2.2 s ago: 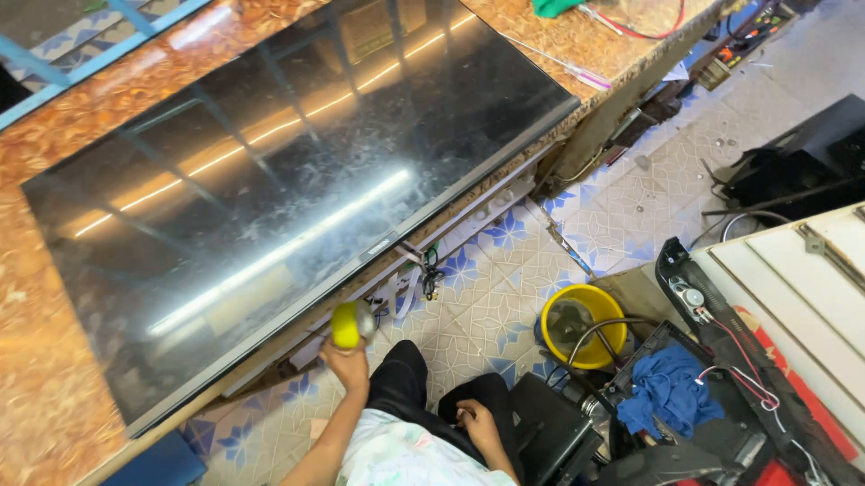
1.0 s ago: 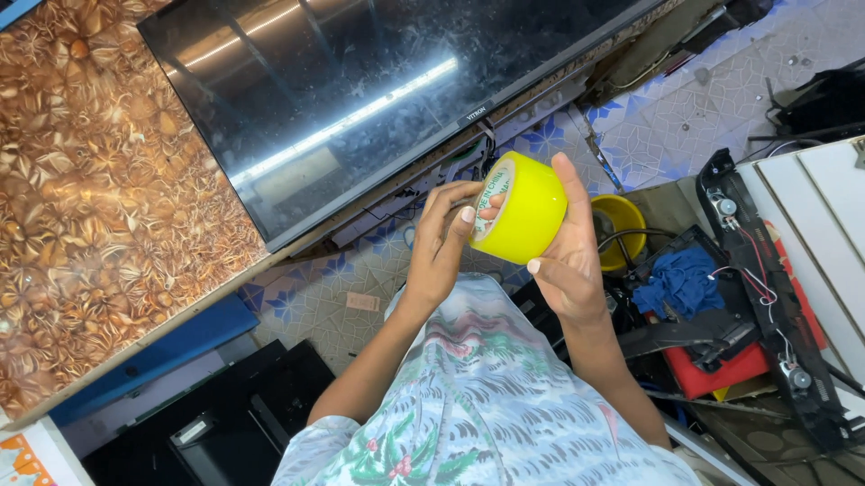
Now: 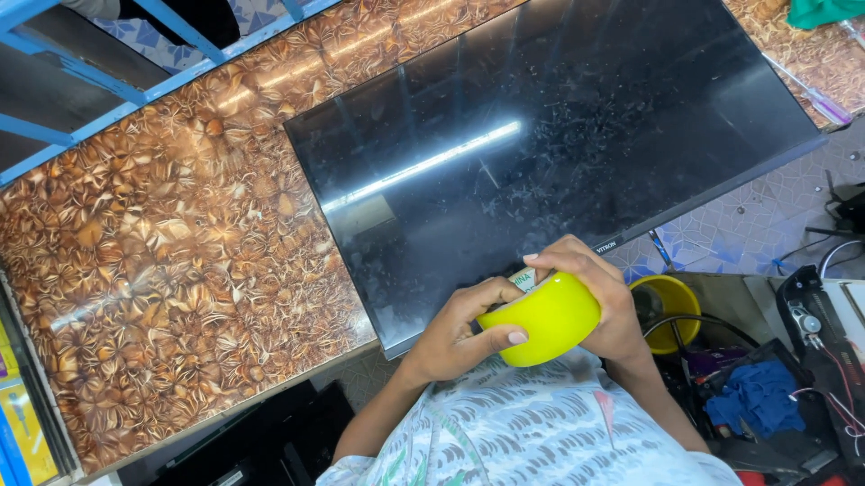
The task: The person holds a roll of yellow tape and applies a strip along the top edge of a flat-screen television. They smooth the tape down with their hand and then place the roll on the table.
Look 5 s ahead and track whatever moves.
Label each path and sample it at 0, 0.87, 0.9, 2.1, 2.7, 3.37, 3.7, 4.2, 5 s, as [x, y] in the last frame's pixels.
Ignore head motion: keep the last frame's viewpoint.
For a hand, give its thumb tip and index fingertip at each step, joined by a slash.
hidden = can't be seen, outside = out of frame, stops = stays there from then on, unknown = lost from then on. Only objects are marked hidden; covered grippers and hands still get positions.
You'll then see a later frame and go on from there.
yellow tape roll: [541, 319] [689, 161] [689, 160] [645, 137] [649, 127] [652, 127] [652, 128] [649, 138] [658, 136]
left hand: [527, 335]/[532, 317] [673, 179]/[674, 154] [673, 178]/[674, 151] [606, 131]/[603, 145] [586, 123]/[595, 142] [605, 126]/[609, 100] [601, 136]/[618, 108] [600, 141]/[609, 129] [601, 138]/[619, 125]
right hand: [527, 323]/[528, 262] [669, 185]/[670, 127] [669, 183]/[670, 126] [613, 153]/[659, 108] [641, 126]/[668, 79] [620, 143]/[661, 93] [624, 141]/[662, 87] [626, 144]/[650, 94] [639, 150]/[646, 96]

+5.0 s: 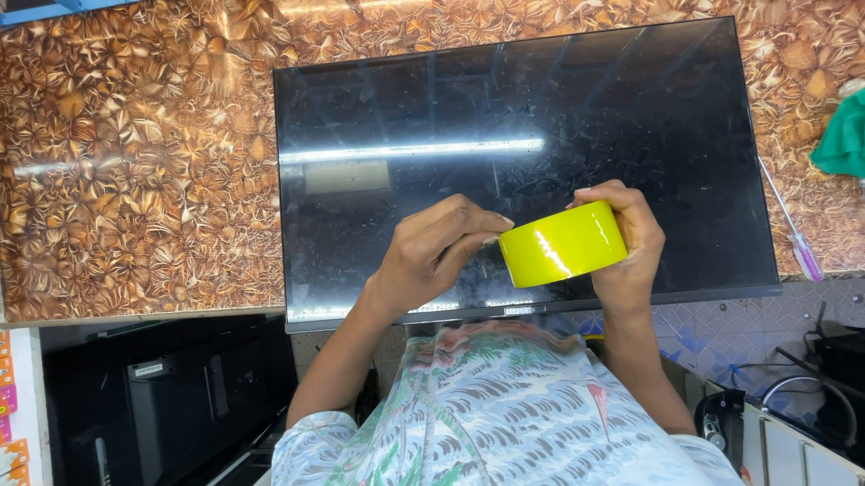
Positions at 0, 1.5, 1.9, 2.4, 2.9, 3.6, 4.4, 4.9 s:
yellow tape roll: [562, 244] [518, 239] [516, 241] [514, 244] [517, 244] [518, 245] [525, 248] [525, 251]
left hand: [496, 229]/[513, 225] [168, 274]/[163, 270] [185, 264]/[162, 255] [192, 272]/[172, 265] [192, 272]/[176, 271] [186, 267]/[189, 264] [203, 286]/[215, 299] [208, 307]/[215, 308]
right hand: [555, 245]/[582, 196] [508, 241]/[525, 194] [508, 243]/[522, 198] [506, 246]/[521, 201] [509, 245]/[524, 200] [510, 247]/[524, 201] [516, 252]/[530, 205] [518, 255]/[533, 208]

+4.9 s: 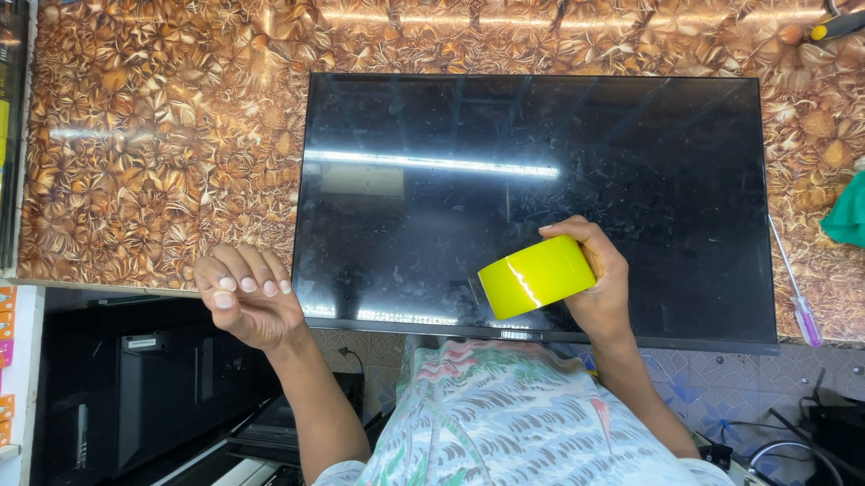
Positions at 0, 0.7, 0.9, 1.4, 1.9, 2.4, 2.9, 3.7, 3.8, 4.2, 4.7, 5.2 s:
yellow tape roll: [535, 277] [522, 337] [501, 378] [531, 367] [517, 359] [518, 361] [518, 361] [515, 366] stops
left hand: [223, 288]/[229, 291] [423, 271]/[440, 271] [510, 276]/[529, 293] [570, 298]/[607, 288] [558, 301]/[596, 264] [560, 309]/[595, 263] [555, 307]/[593, 259] [548, 309]/[593, 263] [543, 305]/[597, 267] [542, 299]/[598, 264] [546, 299]/[592, 258] [551, 304]/[592, 259]
right hand: [528, 280]/[548, 236] [520, 349]/[526, 293] [511, 419]/[500, 354] [575, 343]/[579, 320] [563, 306]/[558, 299] [567, 309]/[561, 308] [562, 314]/[556, 305] [561, 312]/[557, 310] [560, 312]/[551, 303] [550, 310]/[543, 298] [546, 315]/[546, 304] [541, 320]/[546, 309]

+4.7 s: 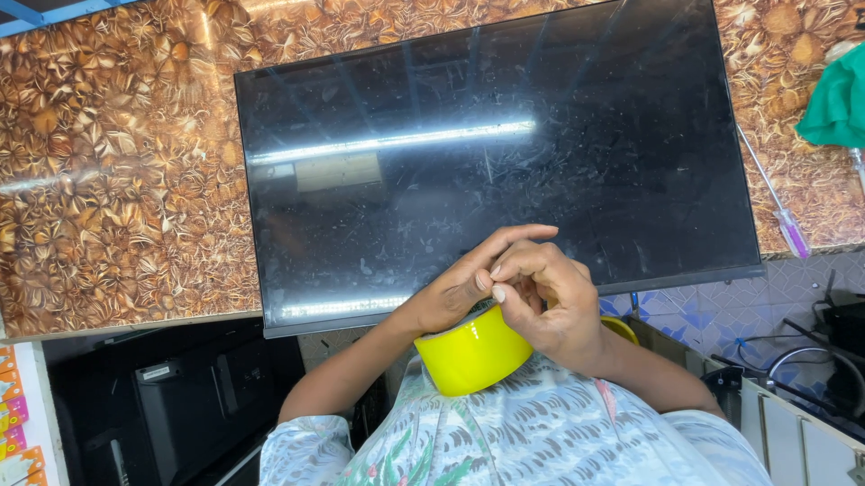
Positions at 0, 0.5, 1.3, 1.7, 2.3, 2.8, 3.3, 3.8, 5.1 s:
right hand: [497, 287]/[494, 275] [498, 291]/[500, 280] [500, 280]/[515, 272] [501, 276]/[513, 276] [517, 279]/[525, 280] stops

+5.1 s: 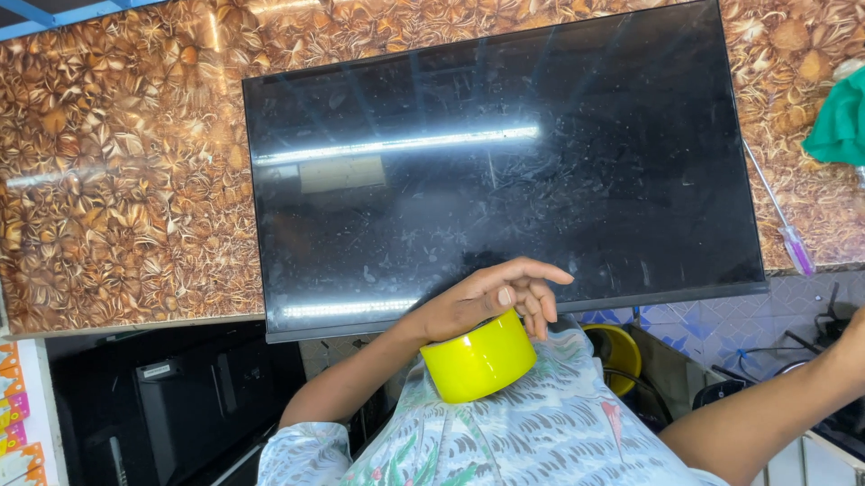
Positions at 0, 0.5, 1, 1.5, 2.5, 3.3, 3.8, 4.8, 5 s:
yellow tape roll: [478, 355] [500, 355] [529, 350] [463, 331] [472, 288] [478, 285] [482, 281] [482, 291] [480, 292]
left hand: [513, 291]/[569, 275] [545, 296]/[591, 279] [568, 294]/[609, 278] [489, 259]/[522, 249] [435, 296]/[445, 269] [437, 288]/[436, 279] [435, 283]/[441, 274] [435, 278]/[468, 279] [431, 293]/[468, 286]

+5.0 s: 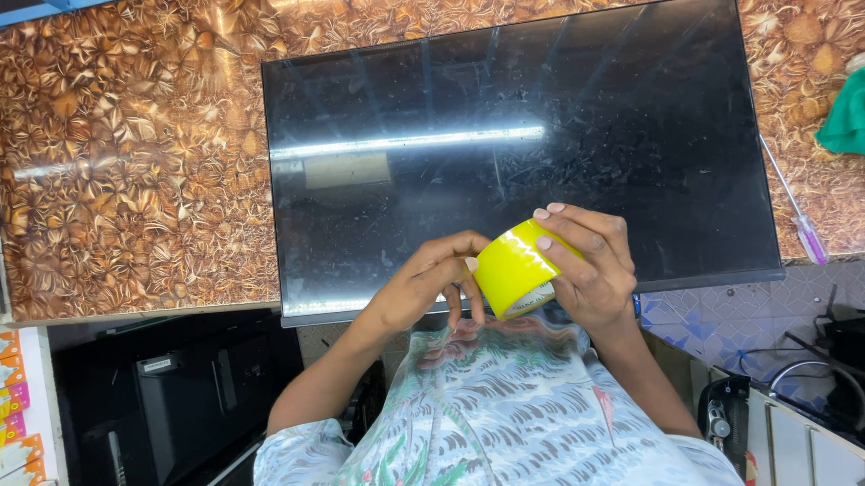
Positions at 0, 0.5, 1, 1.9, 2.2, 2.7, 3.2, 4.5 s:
yellow tape roll: [522, 269] [525, 260] [530, 258] [530, 245] [534, 244] [540, 242] [541, 243] [553, 242]
left hand: [473, 269]/[507, 264] [475, 269]/[510, 252] [485, 272]/[515, 247] [495, 279]/[518, 245] [494, 275]/[520, 240] [501, 279]/[525, 241] [502, 279]/[524, 237] [505, 251]/[526, 239]
right hand: [526, 251]/[529, 240] [528, 246]/[523, 246] [534, 243]/[529, 243] [525, 236]/[521, 237] [536, 231]/[532, 231] [539, 231]/[534, 232] [542, 227]/[538, 228] [566, 202]/[572, 190]

